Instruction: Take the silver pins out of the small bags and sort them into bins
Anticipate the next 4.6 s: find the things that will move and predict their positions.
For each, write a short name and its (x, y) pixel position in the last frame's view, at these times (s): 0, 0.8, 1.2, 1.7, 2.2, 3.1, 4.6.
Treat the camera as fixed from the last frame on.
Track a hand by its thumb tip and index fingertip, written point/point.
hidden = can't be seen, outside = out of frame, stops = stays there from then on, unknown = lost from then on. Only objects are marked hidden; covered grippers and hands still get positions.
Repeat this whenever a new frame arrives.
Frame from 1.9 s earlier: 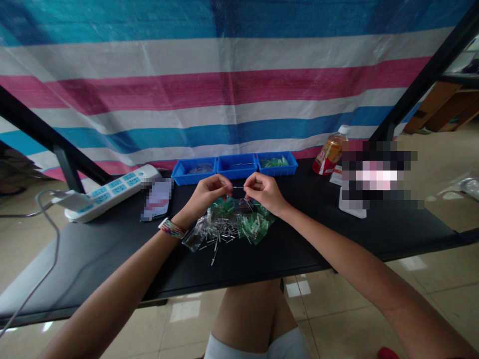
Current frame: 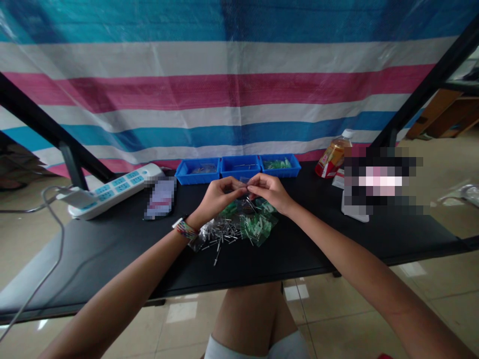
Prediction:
small clear bag of silver pins: (244, 190) (243, 189) (242, 188) (199, 166) (204, 169) hidden hidden
left hand: (248, 191)/(245, 190) (245, 185)/(243, 192) (241, 184)/(239, 181) (193, 158)/(193, 158) (195, 165)/(195, 164) (243, 189)/(238, 191) (231, 182)/(233, 183)
right hand: (247, 188)/(249, 184) (248, 187)/(248, 181) (248, 185)/(249, 182) (255, 194)/(245, 197) (256, 195)/(253, 197) (248, 187)/(252, 186) (256, 175)/(254, 168)

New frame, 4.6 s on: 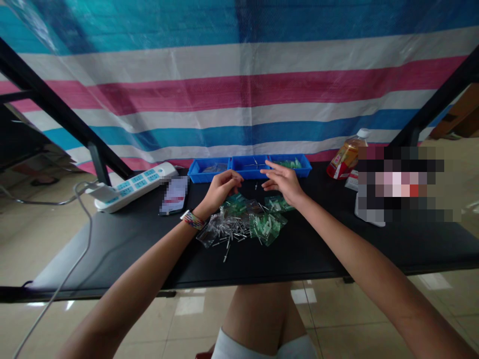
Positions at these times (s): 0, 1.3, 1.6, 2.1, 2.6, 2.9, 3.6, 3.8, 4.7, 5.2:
small green bag of pins: hidden hidden hidden hidden hidden hidden (240, 201) (241, 192) (252, 185) (252, 185)
left hand: (242, 181)/(242, 182) (249, 185)/(246, 193) (248, 186)/(245, 190) (251, 187)/(246, 190) (249, 187)/(247, 191) (250, 189)/(249, 192) (238, 208)/(251, 200) (244, 196)/(245, 196) (244, 174)/(244, 198) (250, 184)/(243, 185)
right hand: (265, 174)/(264, 168) (259, 188)/(261, 189) (257, 188)/(260, 186) (258, 183)/(263, 184) (257, 186)/(260, 183) (257, 187)/(262, 185) (267, 182)/(262, 181) (263, 184)/(260, 185) (255, 186)/(259, 185) (257, 184)/(254, 175)

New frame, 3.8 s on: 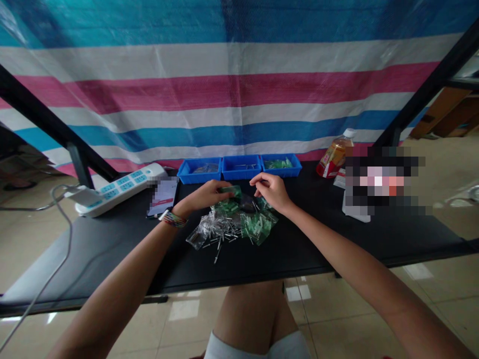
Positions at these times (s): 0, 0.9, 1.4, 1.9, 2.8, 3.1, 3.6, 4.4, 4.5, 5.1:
small green bag of pins: (233, 192) (243, 185) (243, 185) (272, 164) hidden hidden hidden hidden hidden hidden
small clear bag of silver pins: (247, 204) (247, 204) (247, 204) (247, 204) (247, 204) (245, 203) (246, 203) (238, 187) (240, 189) (244, 187)
left hand: (235, 197)/(237, 196) (234, 174)/(236, 198) (241, 184)/(234, 185) (234, 180)/(235, 179) (243, 204)/(244, 197) (240, 199)/(243, 196) (242, 198)/(244, 199) (239, 178)/(241, 192) (241, 182)/(241, 190) (241, 183)/(238, 192)
right hand: (254, 184)/(251, 184) (245, 186)/(250, 185) (248, 184)/(246, 175) (272, 172)/(272, 161) (248, 199)/(247, 196) (249, 197)/(247, 191) (249, 194)/(245, 192) (245, 188)/(246, 191) (247, 188)/(246, 188) (251, 184)/(257, 183)

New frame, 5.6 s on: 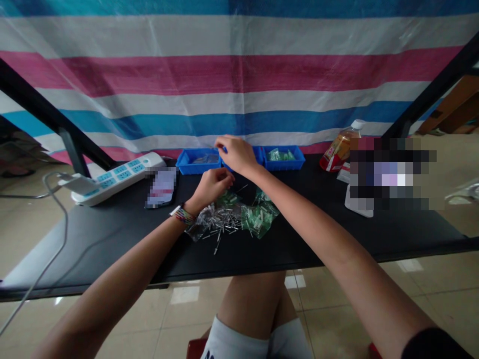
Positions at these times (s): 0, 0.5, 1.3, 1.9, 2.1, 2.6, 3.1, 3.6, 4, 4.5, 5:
silver pin: (242, 187) (242, 185) (243, 176) (242, 175) (243, 175) (245, 169) hidden hidden hidden hidden hidden
small green bag of pins: (265, 196) (265, 196) (265, 196) (265, 196) (265, 196) (265, 196) (265, 196) (264, 192) (250, 184) (246, 179) (240, 174)
left hand: (232, 179)/(234, 182) (236, 189)/(239, 189) (238, 177)/(236, 178) (237, 175)/(236, 181) (238, 177)/(236, 180) (238, 176)/(237, 174) (236, 177)/(237, 176) (238, 176)/(238, 177) (247, 182)/(244, 181) (238, 167)/(239, 187) (240, 171)/(240, 176)
right hand: (225, 147)/(218, 148) (246, 185)/(243, 185) (246, 176)/(249, 176) (247, 176)/(250, 174) (248, 176)/(250, 174) (251, 168)/(254, 167) (259, 187)/(263, 185) (260, 189)/(263, 181) (246, 178)/(249, 170) (241, 180)/(243, 179) (244, 174)/(245, 166)

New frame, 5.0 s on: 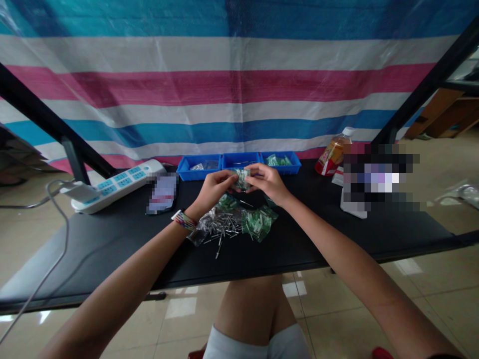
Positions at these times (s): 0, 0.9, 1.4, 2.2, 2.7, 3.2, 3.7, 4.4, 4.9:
small green bag of pins: (240, 179) (273, 160) hidden hidden hidden hidden hidden hidden hidden
small green bag of pins: (276, 200) (276, 200) (270, 190) (245, 186) (242, 178) (242, 180) (292, 150) hidden hidden
small clear bag of silver pins: (198, 235) (198, 235) hidden hidden hidden hidden hidden hidden (218, 184)
left hand: (240, 177)/(240, 181) (249, 199)/(256, 186) (241, 176)/(247, 177) (242, 179)/(238, 179) (233, 167)/(235, 187) (242, 177)/(238, 183) (231, 173)/(230, 168) (206, 162)/(206, 165) (216, 161)/(220, 169)
right hand: (243, 179)/(244, 171) (269, 184)/(271, 182) (267, 193)/(269, 189) (242, 178)/(252, 177) (241, 180)/(244, 179) (244, 176)/(244, 171) (282, 152)/(284, 144) (195, 226)/(198, 217) (224, 188)/(224, 183)

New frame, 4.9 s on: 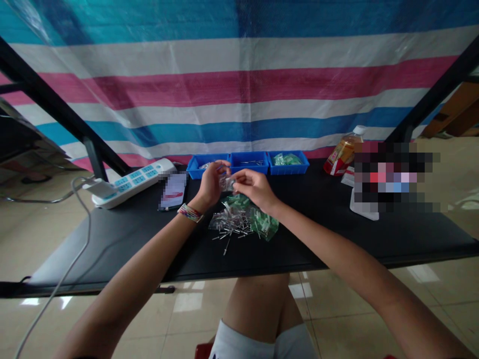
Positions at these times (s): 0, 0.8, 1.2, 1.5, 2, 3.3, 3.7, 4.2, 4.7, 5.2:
small clear bag of silver pins: (227, 182) (244, 173) (249, 180) (247, 183) (219, 166) hidden hidden hidden hidden hidden
silver pin: (255, 193) (255, 193) (255, 193) (255, 193) (255, 193) (247, 176) (248, 175) hidden hidden hidden
left hand: (225, 160)/(228, 168) (240, 168)/(242, 187) (247, 176)/(246, 177) (248, 178)/(246, 178) (214, 158)/(212, 160) (245, 177)/(241, 180) (242, 176)/(239, 176) (238, 175)/(238, 172) stops
right hand: (233, 187)/(233, 181) (247, 175)/(252, 177) (250, 173)/(249, 171) (248, 176)/(251, 175) (255, 182)/(252, 181) (253, 176)/(256, 174) (253, 174)/(258, 174) (257, 179)/(256, 180) (258, 195)/(255, 194) (260, 197)/(256, 197)

